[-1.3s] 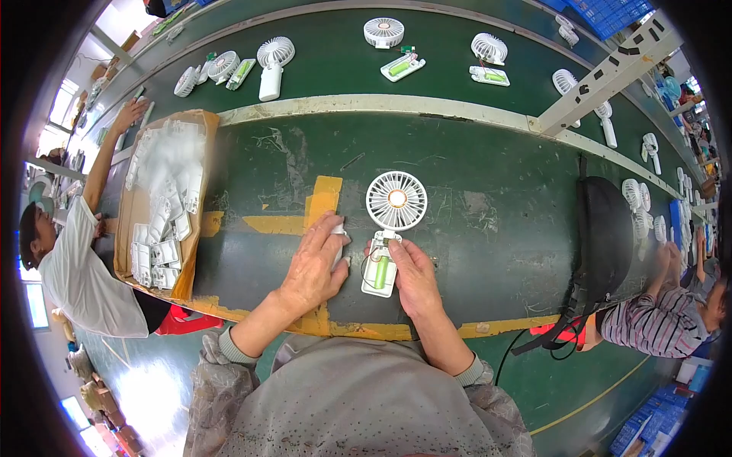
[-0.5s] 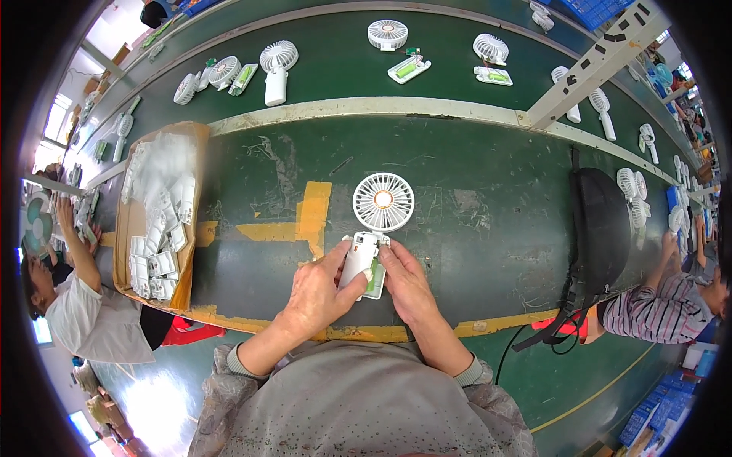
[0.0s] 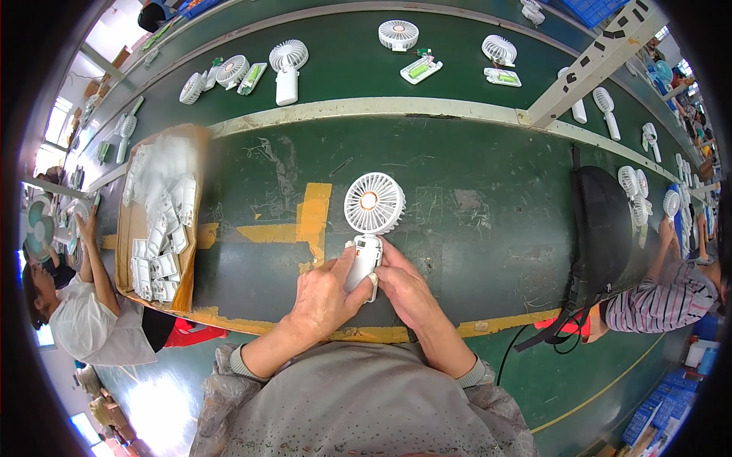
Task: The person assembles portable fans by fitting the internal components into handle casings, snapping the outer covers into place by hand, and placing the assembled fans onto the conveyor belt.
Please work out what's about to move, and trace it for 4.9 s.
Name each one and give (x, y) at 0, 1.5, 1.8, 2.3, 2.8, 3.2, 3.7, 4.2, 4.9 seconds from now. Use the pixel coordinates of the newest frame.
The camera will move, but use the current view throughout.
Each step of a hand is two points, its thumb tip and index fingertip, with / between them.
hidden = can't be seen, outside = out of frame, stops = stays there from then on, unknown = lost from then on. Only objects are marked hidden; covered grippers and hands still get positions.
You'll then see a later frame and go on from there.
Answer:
white handheld fan with battery handle: (369, 228) (396, 238) (401, 209) (385, 42) (413, 49) stops
white plastic handle cover: (363, 264) (359, 280) (371, 247) (391, 139) (405, 65) stops
white handheld fan with battery handle: (240, 74) (240, 74) (240, 74) (240, 74) (290, 52) (302, 103) (339, 215) (321, 218) (351, 248)
left hand: (367, 284)/(348, 248) (377, 296)/(367, 284) (381, 263)/(383, 262) (401, 87)/(401, 66) (313, 88)/(304, 79) (328, 148)/(323, 137) (346, 217)/(330, 173) (321, 199)/(307, 183) (348, 228)/(338, 199)
right hand: (378, 271)/(367, 236) (391, 264)/(386, 240) (396, 234)/(389, 217) (387, 231)/(379, 222) (389, 232)/(379, 224) (406, 225)/(400, 211) (383, 256)/(383, 231) (385, 257)/(394, 250) (361, 275)/(360, 273)

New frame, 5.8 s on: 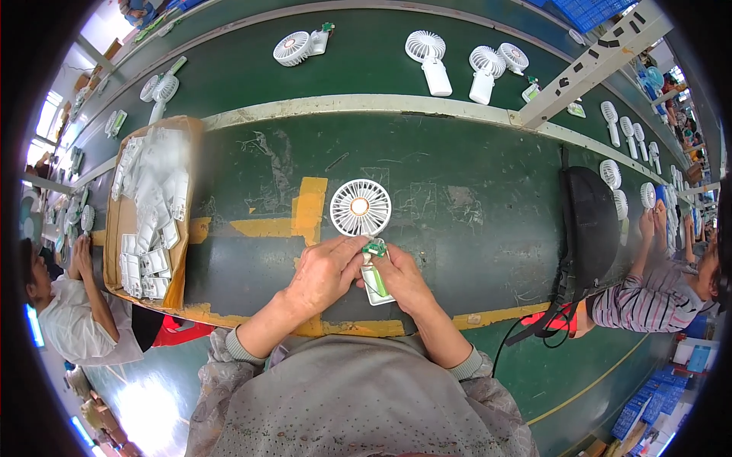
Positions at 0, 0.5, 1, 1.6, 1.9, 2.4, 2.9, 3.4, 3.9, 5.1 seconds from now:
left hand: (361, 259)/(365, 241) (353, 257)/(354, 248) (352, 258)/(352, 254) (353, 259)/(353, 252) (353, 260)/(353, 253) (355, 266)/(369, 249) (356, 271)/(370, 251) (344, 269)/(353, 259) (355, 274)/(361, 262) (157, 210)/(141, 195)
right hand: (373, 253)/(363, 255) (391, 237)/(366, 247) (386, 241)/(367, 244) (384, 245)/(366, 248) (382, 247)/(367, 249) (376, 256)/(363, 249) (368, 265)/(364, 247) (378, 245)/(364, 251) (377, 246)/(365, 247) unknown

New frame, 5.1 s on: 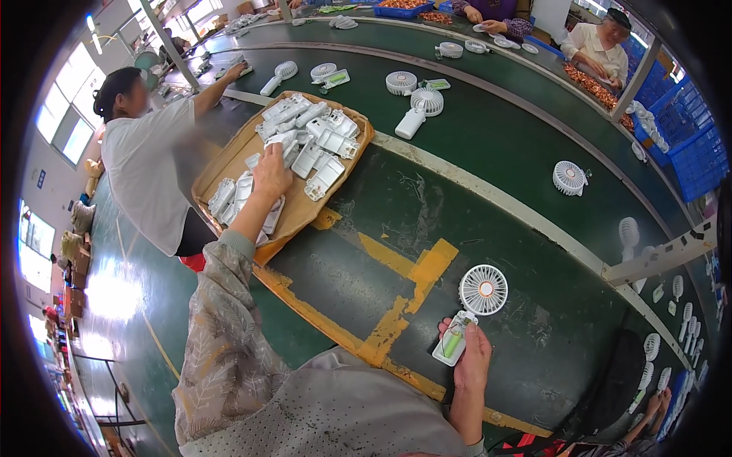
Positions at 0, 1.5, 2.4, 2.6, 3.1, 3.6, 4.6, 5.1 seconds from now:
white plastic handle cover: hidden (430, 294) (433, 286) (433, 286) (425, 295) (444, 326) stops
bunch of white handle covers: (281, 143) (409, 211) stops
left hand: (285, 170)/(279, 147) (416, 292)/(421, 285) (444, 330)/(444, 327) (437, 329)/(443, 322) (414, 313)/(411, 285) (438, 348)/(440, 309) (430, 353)/(436, 316) (438, 349)/(431, 333)

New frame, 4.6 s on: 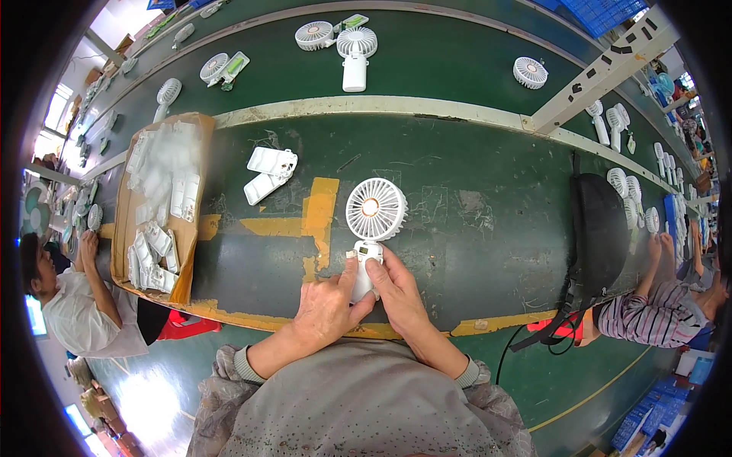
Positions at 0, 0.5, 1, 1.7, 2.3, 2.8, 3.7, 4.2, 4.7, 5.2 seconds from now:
white handheld fan with battery handle: (371, 236) (385, 234) (376, 236) (390, 234) (416, 255) (415, 243) (405, 235) (386, 227) stops
white plastic handle cover: (365, 270) (369, 267) (365, 268) (375, 269) (388, 291) (387, 278) (384, 265) (372, 258) (371, 261) (372, 265)
left hand: (367, 299)/(350, 259) (372, 291)/(361, 276) (368, 296)/(353, 256) (370, 282)/(362, 277) (387, 314)/(373, 286) (386, 302)/(369, 286) (385, 288)/(374, 252) (372, 280)/(359, 244) (372, 280)/(363, 245) (371, 286)/(365, 254)
right hand: (369, 263)/(365, 244) (383, 256)/(371, 241) (374, 264)/(372, 242) (386, 261)/(379, 238) (399, 286)/(394, 257) unknown

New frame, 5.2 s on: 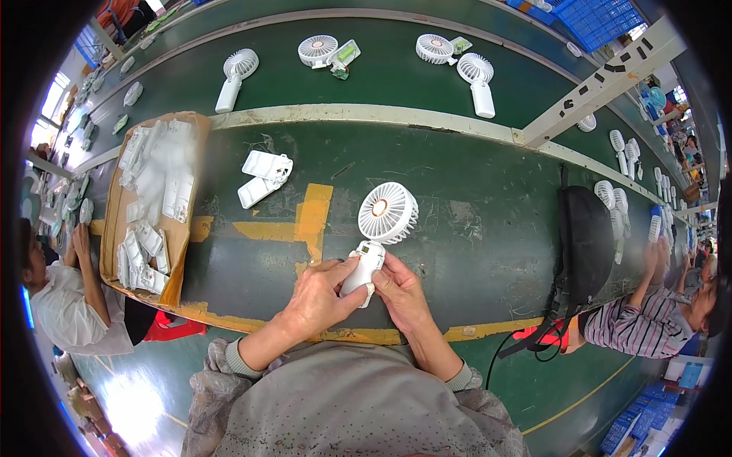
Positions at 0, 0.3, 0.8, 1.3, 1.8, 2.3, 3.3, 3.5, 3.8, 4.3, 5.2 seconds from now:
white handheld fan with battery handle: (376, 238) (376, 241) (382, 246) (398, 257) (385, 249) (383, 244) (221, 51) (238, 66) (281, 58) stops
white plastic handle cover: (364, 271) (365, 273) (366, 281) (380, 293) (370, 284) (372, 277) (214, 67) (235, 76) (276, 77) stops
white handheld fan with battery handle: (328, 53) (328, 53) (328, 53) (328, 53) (328, 53) (328, 53) (328, 53) (328, 53) (328, 53) (496, 44) (372, 240)
left hand: (363, 291)/(358, 260) (369, 296)/(358, 263) (369, 288)/(358, 288) (385, 310)/(368, 291) (377, 297)/(369, 285) (378, 290)/(378, 275) (223, 88)/(211, 73) (247, 97)/(234, 90) (394, 54)/(373, 42) (419, 75)/(405, 63) (320, 174)/(335, 158)
right hand: (374, 273)/(370, 248) (371, 269)/(367, 252) (386, 269)/(373, 252) (390, 287)/(383, 265) (381, 272)/(376, 251) (375, 268)/(374, 247) (386, 240)/(377, 233) (386, 243)/(375, 235) (386, 248)/(377, 239) (376, 244)/(365, 237) (372, 254)/(334, 258)

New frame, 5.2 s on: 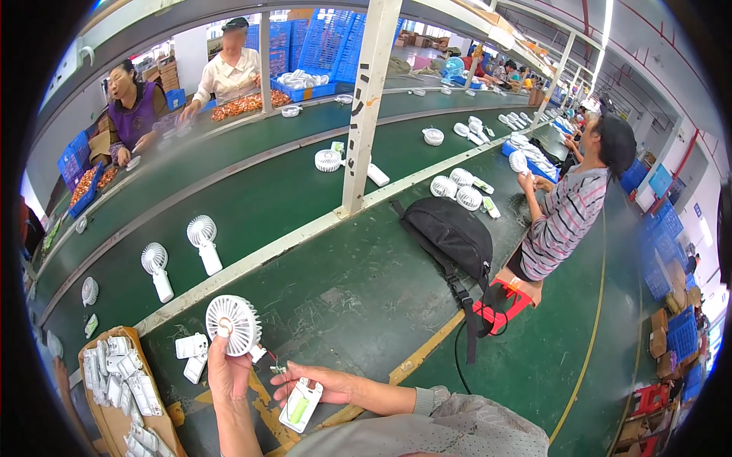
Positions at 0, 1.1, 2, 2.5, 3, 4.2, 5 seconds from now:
white handheld fan with battery handle: (252, 347) (266, 374) (269, 370) (272, 369) (270, 370) (280, 355) (282, 355)
left hand: (220, 331)/(224, 316) (257, 365)/(260, 352) (255, 366)/(269, 354) (263, 366)/(261, 355) (262, 367)/(268, 357) (288, 381)/(284, 376) (288, 377)/(285, 377)
right hand: (290, 364)/(272, 383) (303, 389)/(297, 386) (302, 380)/(301, 383) (302, 384)/(297, 382) (300, 384)/(296, 387) (303, 354)/(295, 368) (304, 358)/(294, 368)

